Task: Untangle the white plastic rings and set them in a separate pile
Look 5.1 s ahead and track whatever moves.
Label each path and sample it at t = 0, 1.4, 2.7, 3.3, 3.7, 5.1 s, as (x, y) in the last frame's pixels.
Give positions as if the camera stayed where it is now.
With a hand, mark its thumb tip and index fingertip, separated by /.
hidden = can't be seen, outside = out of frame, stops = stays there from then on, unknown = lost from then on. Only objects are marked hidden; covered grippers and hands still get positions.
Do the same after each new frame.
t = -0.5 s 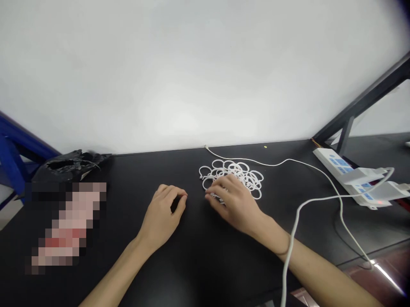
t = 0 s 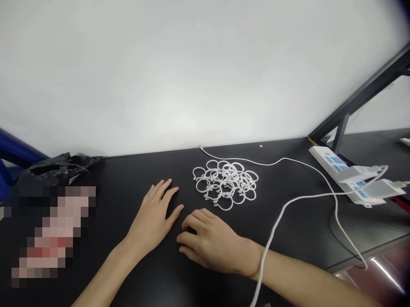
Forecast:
white plastic ring: (203, 185) (203, 185) (203, 185) (203, 185) (201, 187) (192, 213)
left hand: (180, 204)/(177, 188) (179, 206)/(178, 191) (178, 206)/(178, 191) (186, 199)/(188, 189) (200, 193)/(200, 195) (198, 217)/(199, 202)
right hand: (179, 250)/(182, 241) (180, 253)/(180, 241) (180, 253)/(180, 240) (180, 254)/(181, 241) (181, 252)/(183, 244) (200, 213)/(192, 216)

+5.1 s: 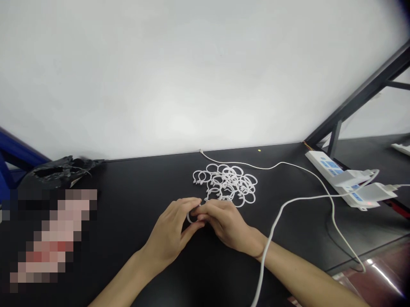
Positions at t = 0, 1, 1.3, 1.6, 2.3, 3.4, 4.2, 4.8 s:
white plastic ring: (193, 215) (193, 213) (194, 216) (196, 212) (198, 217) (127, 181) stops
white plastic ring: hidden hidden hidden hidden hidden (198, 185) (195, 210) (196, 210)
left hand: (199, 220)/(200, 204) (198, 219)/(199, 204) (202, 224)/(198, 205) (196, 216)/(201, 203) (203, 226)/(201, 206) (183, 201)/(180, 178) (194, 219)/(199, 196) (195, 220)/(202, 200)
right hand: (202, 215)/(194, 218) (200, 213)/(200, 216) (200, 215)/(198, 217) (202, 216)/(199, 221) (200, 217)/(198, 217) (198, 208)/(191, 200) (196, 214)/(193, 208) (198, 211)/(199, 216)

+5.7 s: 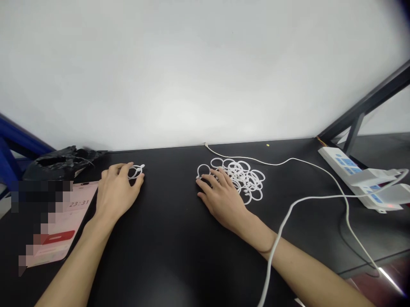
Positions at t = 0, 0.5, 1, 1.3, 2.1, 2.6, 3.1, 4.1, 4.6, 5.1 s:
white plastic ring: (204, 171) (204, 180) (197, 186) (193, 196) (194, 206) (192, 203) (155, 178) (137, 166) stops
white plastic ring: hidden hidden hidden hidden hidden hidden hidden (227, 175) (193, 199) (194, 204)
left hand: (142, 172)/(133, 164) (135, 172)/(124, 159) (194, 205)/(191, 177) (199, 209)/(200, 189) (198, 213)/(202, 190) (196, 210)/(197, 193) (164, 180)/(160, 170) (163, 178)/(160, 162) (194, 206)/(198, 185) (197, 212)/(199, 193)
right hand: (200, 192)/(196, 181) (203, 193)/(200, 193) (201, 195)/(194, 190) (198, 198)/(196, 197) (195, 208)/(197, 208) (195, 209)/(198, 210) (218, 178)/(223, 165) (225, 176)/(222, 173) (203, 207)/(194, 200) (206, 203)/(201, 207)

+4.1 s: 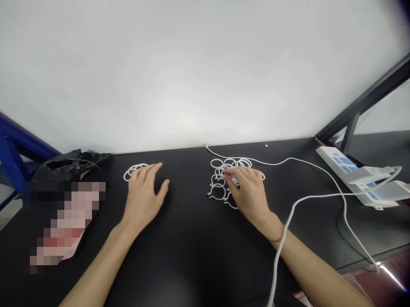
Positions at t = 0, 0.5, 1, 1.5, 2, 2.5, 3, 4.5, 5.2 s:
white plastic ring: (227, 175) (196, 198) (197, 202) (155, 170) (147, 170) stops
white plastic ring: hidden hidden hidden hidden hidden (216, 194) (215, 194) (158, 167) (155, 170)
left hand: (167, 179)/(164, 163) (197, 206)/(200, 185) (199, 211)/(202, 193) (160, 173)/(155, 162) (153, 172)/(145, 159) (186, 192)/(190, 181) (189, 196)/(193, 188) (163, 170)/(158, 159) (160, 170)/(155, 158)
right hand: (226, 176)/(223, 174) (205, 206)/(197, 199) (208, 202)/(204, 206) (211, 192)/(209, 182) (209, 194)/(212, 184) (209, 200)/(212, 184) (210, 195)/(209, 191) (212, 191)/(212, 185) (211, 195)/(213, 193)

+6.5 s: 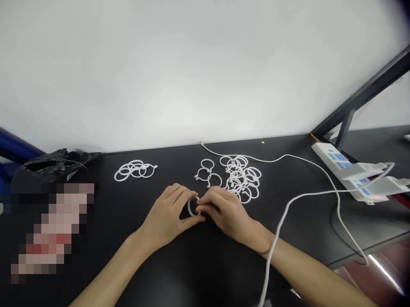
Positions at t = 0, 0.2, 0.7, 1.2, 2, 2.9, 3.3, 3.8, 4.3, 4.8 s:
white plastic ring: (194, 206) (194, 208) (160, 172) (155, 172) (152, 174) stops
white plastic ring: (215, 181) (215, 181) (215, 181) (213, 184) (195, 200) (195, 207) stops
left hand: (203, 215)/(196, 200) (204, 215)/(197, 203) (166, 172)/(161, 161) (162, 172)/(154, 158) (196, 204)/(203, 187) (203, 214)/(200, 196) (204, 215)/(200, 200) stops
right hand: (200, 205)/(200, 207) (200, 205)/(202, 209) (204, 195)/(207, 187) (206, 193)/(205, 189) (200, 210)/(194, 213) (200, 204)/(198, 205) (201, 204)/(200, 209) (198, 205)/(199, 207) stops

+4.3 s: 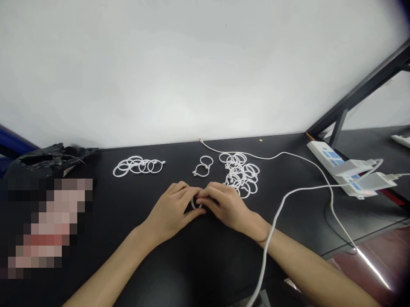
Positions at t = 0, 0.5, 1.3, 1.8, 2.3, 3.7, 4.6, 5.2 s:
white plastic ring: (197, 200) (197, 201) (197, 201) (194, 197) (129, 169) hidden (132, 180) (132, 180)
white plastic ring: (202, 171) (202, 171) (202, 171) (202, 171) (202, 171) (197, 184) (197, 186) (199, 192)
left hand: (203, 207)/(202, 196) (203, 208)/(201, 198) (202, 207)/(201, 199) (201, 202)/(199, 190) (135, 166)/(129, 153) (147, 167)/(137, 155) (190, 189)/(194, 188) (201, 202)/(197, 203)
right hand: (199, 199)/(199, 201) (198, 200)/(200, 202) (199, 201)/(199, 202) (200, 196)/(198, 191) (200, 187)/(201, 180) (204, 190)/(200, 194) (206, 190)/(201, 186) (200, 194)/(200, 189)

